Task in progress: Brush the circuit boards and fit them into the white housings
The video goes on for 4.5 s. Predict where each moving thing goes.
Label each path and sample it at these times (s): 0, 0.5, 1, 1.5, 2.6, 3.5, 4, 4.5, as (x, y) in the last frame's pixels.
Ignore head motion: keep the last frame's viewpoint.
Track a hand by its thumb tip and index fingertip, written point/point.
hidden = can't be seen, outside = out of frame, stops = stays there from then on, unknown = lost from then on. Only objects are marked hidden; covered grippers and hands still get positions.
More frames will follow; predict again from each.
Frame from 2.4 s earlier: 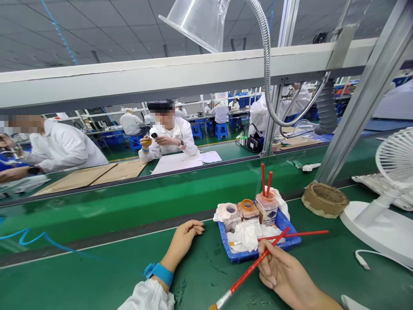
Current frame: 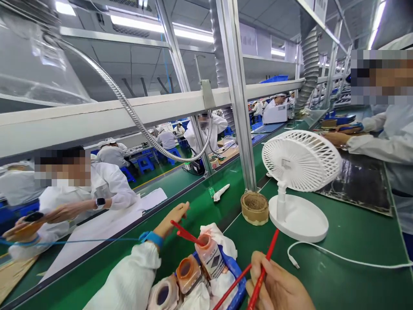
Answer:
red-handled brush: (263, 271) (260, 262) (253, 292) outside hidden hidden hidden hidden
white housing with wired circuit board: (220, 192) (218, 193) (167, 226) hidden hidden hidden hidden hidden
left hand: (194, 198)/(196, 203) (215, 194)/(217, 201) (166, 210)/(164, 209) outside unknown
right hand: (261, 257)/(257, 274) (259, 251)/(255, 268) (261, 253)/(259, 272) (229, 275)/(220, 297) unknown

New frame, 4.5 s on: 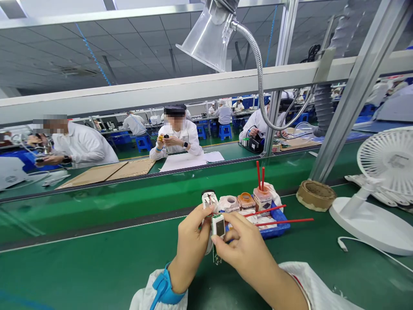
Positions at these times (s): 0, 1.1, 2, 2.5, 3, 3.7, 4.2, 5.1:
white housing with wired circuit board: (212, 225) (221, 231) (225, 240) (225, 236) (225, 234) (225, 232) (225, 232) (216, 219)
left hand: (208, 217)/(216, 207) (216, 221)/(225, 206) (219, 217)/(217, 202) (221, 216)/(218, 199) (220, 215)/(215, 199) (230, 223)/(220, 199) (231, 224)/(220, 200) (214, 217)/(220, 202)
right hand: (217, 237)/(214, 223) (221, 216)/(220, 197) (223, 214)/(224, 198) (228, 211)/(224, 201) (227, 212)/(224, 202) (230, 214)/(230, 208) (230, 215)/(230, 209) (216, 221)/(216, 201)

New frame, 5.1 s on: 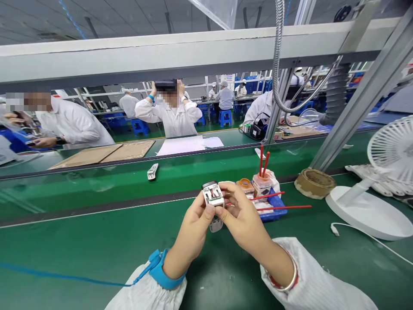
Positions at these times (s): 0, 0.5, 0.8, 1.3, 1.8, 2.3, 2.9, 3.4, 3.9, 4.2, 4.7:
white housing with wired circuit board: (214, 205) (215, 209) (217, 213) (213, 223) (216, 225) (211, 213) (209, 214) (209, 215) (206, 222) (207, 223) (209, 217)
left hand: (213, 203)/(219, 188) (215, 202)/(221, 185) (218, 204)/(219, 184) (209, 194)/(214, 187) (219, 200)/(214, 189) (209, 189)/(207, 189) (209, 189)/(207, 190) (209, 189)/(202, 190) (212, 202)/(198, 197) (213, 203)/(198, 197) (211, 193)/(200, 193)
right hand: (214, 207)/(215, 187) (223, 207)/(216, 200) (226, 209)/(218, 205) (210, 204)/(211, 189) (212, 201)/(208, 186) (204, 206)/(204, 198) (205, 208)/(202, 208) (205, 208)/(204, 214) (202, 220)/(200, 213) (203, 220)/(202, 217) (204, 210)/(208, 216)

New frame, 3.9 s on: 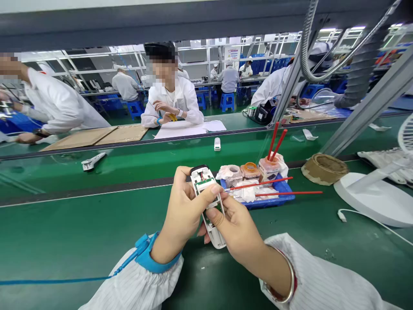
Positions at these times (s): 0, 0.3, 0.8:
left hand: (217, 185)/(201, 179) (219, 186)/(200, 179) (215, 175)/(202, 175)
right hand: (205, 205)/(202, 197) (207, 205)/(205, 201) (207, 194)/(211, 200)

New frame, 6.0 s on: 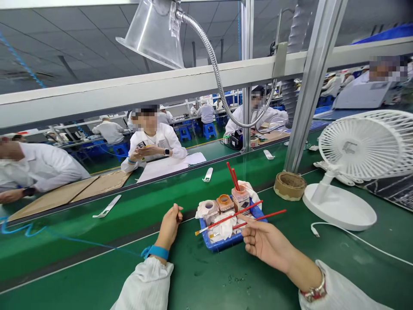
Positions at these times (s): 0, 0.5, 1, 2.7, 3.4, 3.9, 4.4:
red-handled brush: (229, 218) (243, 225) (239, 192) (233, 238) (249, 223) (249, 227) (242, 225)
left hand: (177, 203)/(182, 208) (186, 210)/(191, 218) (186, 210)/(190, 220) (183, 211)/(188, 220) unknown
right hand: (246, 223)/(238, 216) (244, 225)/(241, 232) (228, 188)/(231, 199) (229, 247)/(231, 255) (228, 228)/(228, 233) (228, 232)/(225, 234) (228, 232)/(225, 235)

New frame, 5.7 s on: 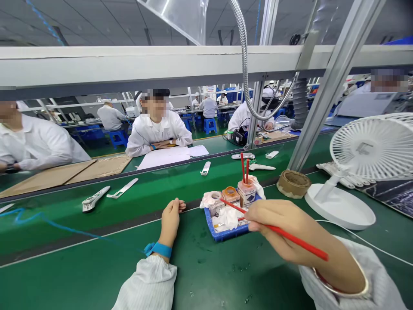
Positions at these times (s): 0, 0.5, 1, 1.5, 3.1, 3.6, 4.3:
red-handled brush: (261, 221) (285, 188) (304, 162) (319, 141) (297, 146) (294, 148) (288, 148)
white housing with wired circuit board: (261, 167) (261, 167) (256, 163) (229, 156) (201, 165) (183, 181) hidden
white housing with wired circuit board: (243, 157) (243, 157) (243, 157) (243, 157) (243, 157) (208, 161) (204, 163)
left hand: (180, 198)/(184, 202) (207, 178)/(207, 181) (248, 168)/(247, 170) (226, 156)/(224, 151) (210, 162)/(206, 158) (203, 149)/(202, 149) (208, 160)/(208, 160)

